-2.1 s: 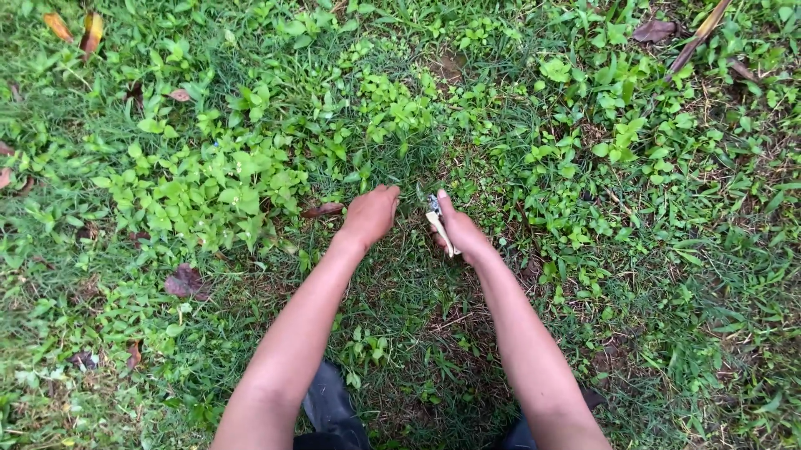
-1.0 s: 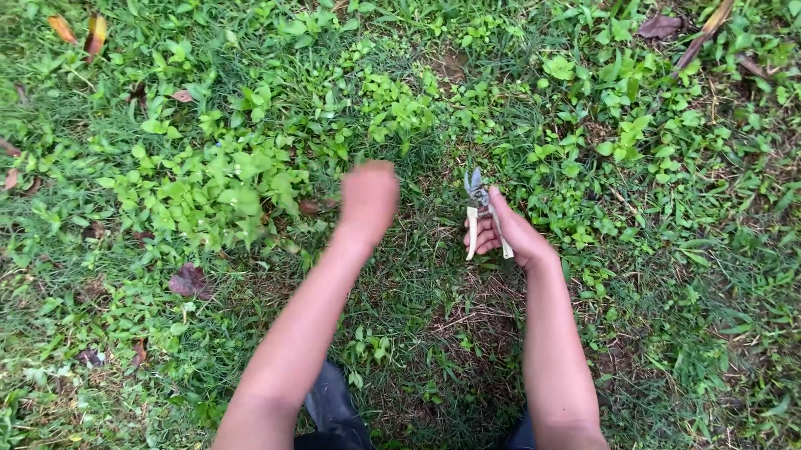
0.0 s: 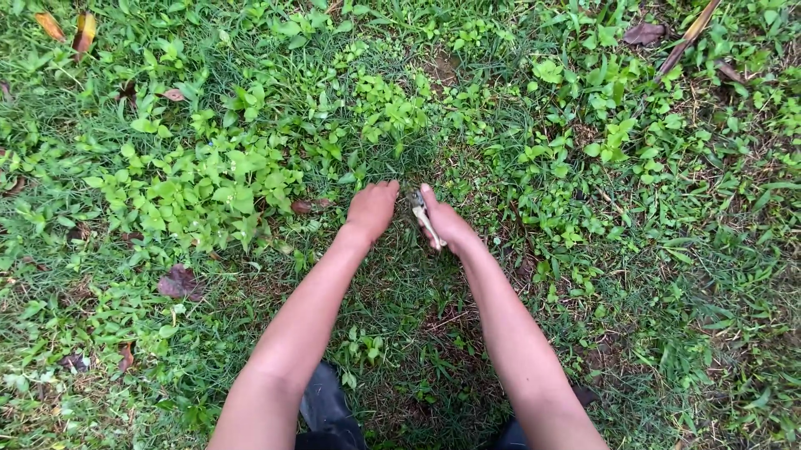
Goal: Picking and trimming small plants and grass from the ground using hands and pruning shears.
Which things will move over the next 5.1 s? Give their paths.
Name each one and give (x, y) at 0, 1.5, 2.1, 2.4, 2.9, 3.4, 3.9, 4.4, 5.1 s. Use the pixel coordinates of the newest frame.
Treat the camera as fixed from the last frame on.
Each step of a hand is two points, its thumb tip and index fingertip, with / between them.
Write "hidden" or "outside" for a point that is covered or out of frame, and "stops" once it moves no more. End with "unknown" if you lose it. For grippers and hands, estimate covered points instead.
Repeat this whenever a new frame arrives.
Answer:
pruning shears with cream handles: (424, 217) (442, 242) (409, 230) (431, 242) (413, 221) (408, 211) (427, 214) (420, 250) (466, 252)
left hand: (387, 197)/(391, 191) (364, 194)/(365, 184) (380, 198)/(379, 195) (374, 195)/(372, 193) (372, 195)/(370, 185) (374, 195)/(372, 191) (368, 195)/(366, 188) (381, 198)/(368, 177) (376, 240)/(377, 236)
right hand: (425, 187)/(422, 225) (441, 209)/(432, 253) (406, 194)/(398, 240) (427, 208)/(423, 250) (409, 186)/(407, 222) (419, 175)/(394, 213) (431, 187)/(426, 225) (425, 227)/(431, 271) (467, 225)/(462, 266)

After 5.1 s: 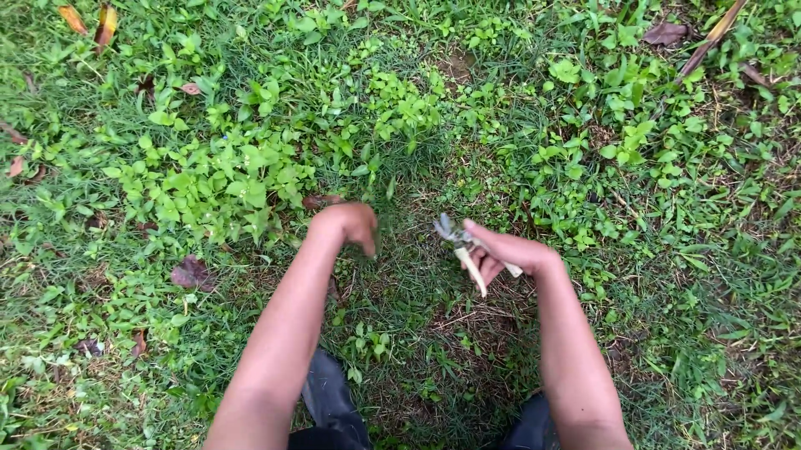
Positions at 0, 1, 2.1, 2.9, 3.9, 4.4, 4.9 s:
pruning shears with cream handles: (468, 250) (425, 238) (401, 217) (417, 276) (483, 220) (450, 191) (469, 215)
reddish-brown dead leaf: (322, 201) (322, 201) (322, 201) (353, 197) (299, 231) stops
left hand: (379, 237)/(380, 233) (376, 200)/(376, 199) (364, 197)/(368, 194) (334, 231)/(349, 225) (423, 170)/(423, 151) (412, 160)/(416, 153) (416, 163)/(420, 140)
right hand: (469, 223)/(464, 264) (423, 206)/(418, 251) (395, 184)/(399, 222) (401, 251)/(421, 290) (494, 190)/(467, 229) (450, 150)/(436, 197) (468, 176)/(459, 218)

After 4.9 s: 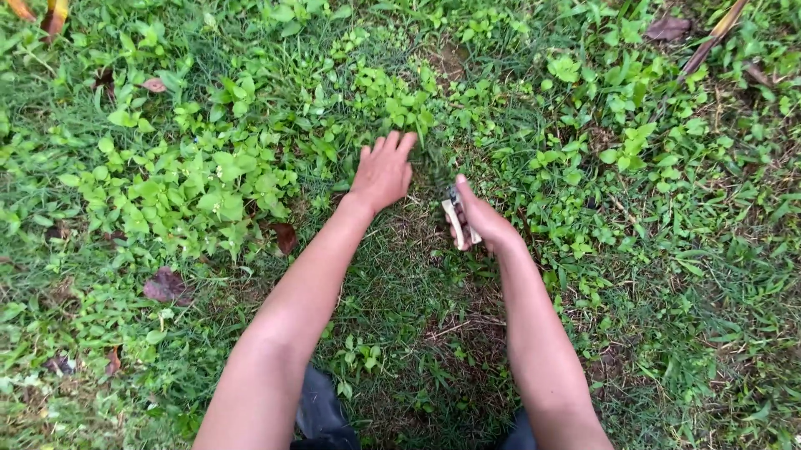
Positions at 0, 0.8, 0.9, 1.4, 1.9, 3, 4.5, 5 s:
pruning shears with cream handles: (458, 216) (462, 218) (456, 208) (449, 189) (433, 191) (447, 196) (457, 197) (442, 179)
right hand: (458, 176)/(448, 220) (465, 188)/(452, 232) (458, 177)/(444, 222) (454, 152)/(444, 194) (437, 154)/(423, 195) (448, 158)/(436, 199) (479, 172)/(434, 197) (447, 151)/(432, 189)

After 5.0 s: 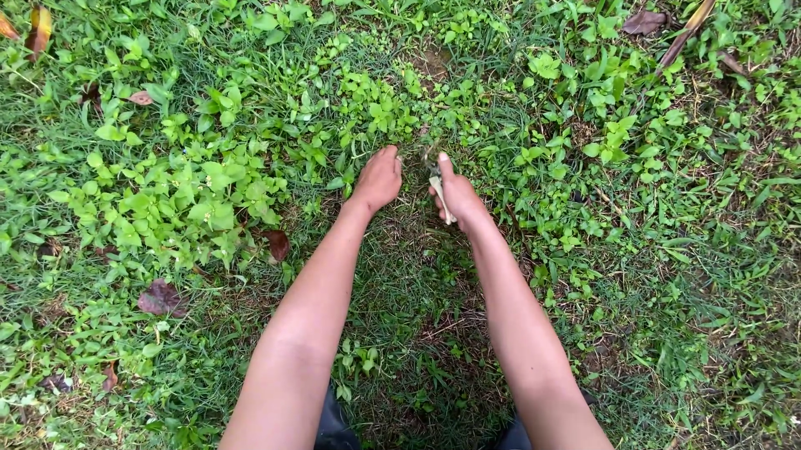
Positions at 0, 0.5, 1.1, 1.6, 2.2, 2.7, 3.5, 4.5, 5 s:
pruning shears with cream handles: (439, 188) (425, 183) (462, 223) (447, 217) (412, 206) (411, 200) (412, 203) (384, 221) (438, 220)
bunch of green grass clippings: hidden hidden hidden hidden hidden hidden hidden (384, 253) (397, 266)
left hand: (397, 163)/(396, 156) (396, 162)/(395, 153) (373, 158)/(363, 132) (393, 171)/(391, 151) (381, 167)/(380, 163) (381, 167)/(381, 163) (383, 165)/(378, 165) (354, 189)/(352, 193) (424, 186)/(410, 166)
right hand: (443, 160)/(430, 198) (425, 141)/(414, 182) (465, 191)/(442, 232) (454, 185)/(425, 224) (411, 167)/(404, 208) (415, 159)/(397, 198) (409, 157)/(399, 198) (385, 217)/(396, 230) (432, 220)/(435, 226)

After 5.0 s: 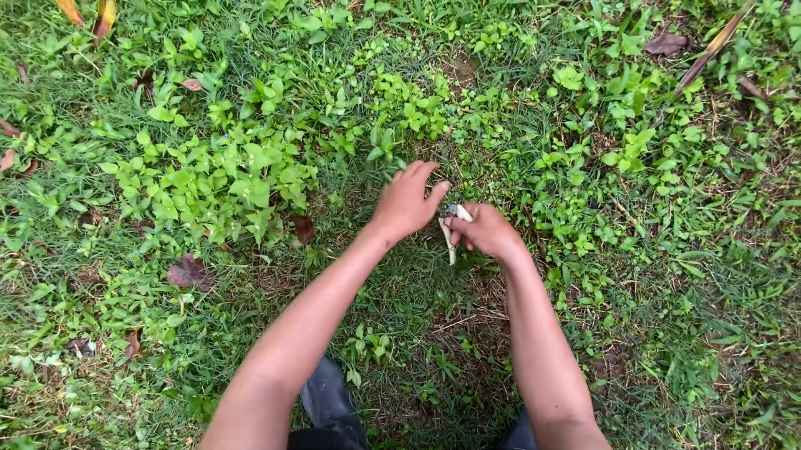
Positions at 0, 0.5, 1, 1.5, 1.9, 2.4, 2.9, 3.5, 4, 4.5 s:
pruning shears with cream handles: (453, 221) (459, 217) (504, 188) (517, 171) (498, 140) (505, 128) (438, 214) (422, 224) (420, 204) (429, 220)
bunch of green grass clippings: (407, 265) (407, 265) (436, 244) (402, 412) hidden hidden hidden hidden hidden hidden
left hand: (441, 187)/(428, 167) (449, 191)/(447, 193) (447, 235)/(450, 224) (430, 367)/(427, 358) (446, 343)/(440, 344) (443, 195)/(443, 172) (392, 178)/(390, 174) (381, 176)/(378, 172) (371, 171)/(372, 164) (391, 189)/(385, 186)
right hand: (447, 221)/(450, 228) (461, 220)/(471, 232) (509, 187)/(490, 185) (519, 177)/(505, 154) (504, 138)/(488, 139) (516, 125)/(494, 141) (439, 186)/(429, 217) (415, 190)/(414, 228) (424, 176)/(418, 215) (425, 193)/(420, 234)

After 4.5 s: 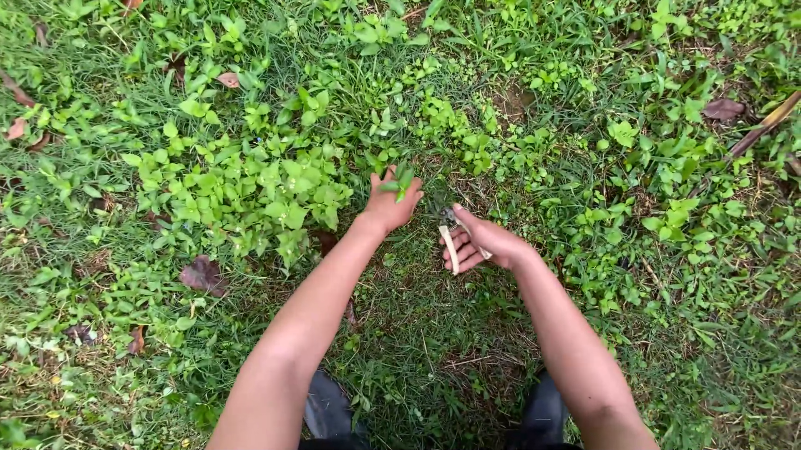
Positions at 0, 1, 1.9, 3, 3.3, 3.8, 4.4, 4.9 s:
pruning shears with cream handles: (454, 234) (436, 232) (444, 234) (433, 222) (430, 205) (431, 214) (452, 248) (478, 207)
left hand: (420, 196)/(413, 192) (417, 190)/(417, 178) (400, 180)/(397, 178) (394, 177)/(392, 176) (392, 176)/(391, 173) (384, 168)/(381, 170) (348, 162)/(343, 172) (430, 201)/(434, 166)
right hand: (456, 207)/(442, 245) (441, 200)/(426, 234) (445, 202)/(434, 238) (439, 191)/(429, 232) (434, 168)/(416, 212) (429, 178)/(422, 223) (436, 220)/(454, 259) (487, 172)/(468, 214)

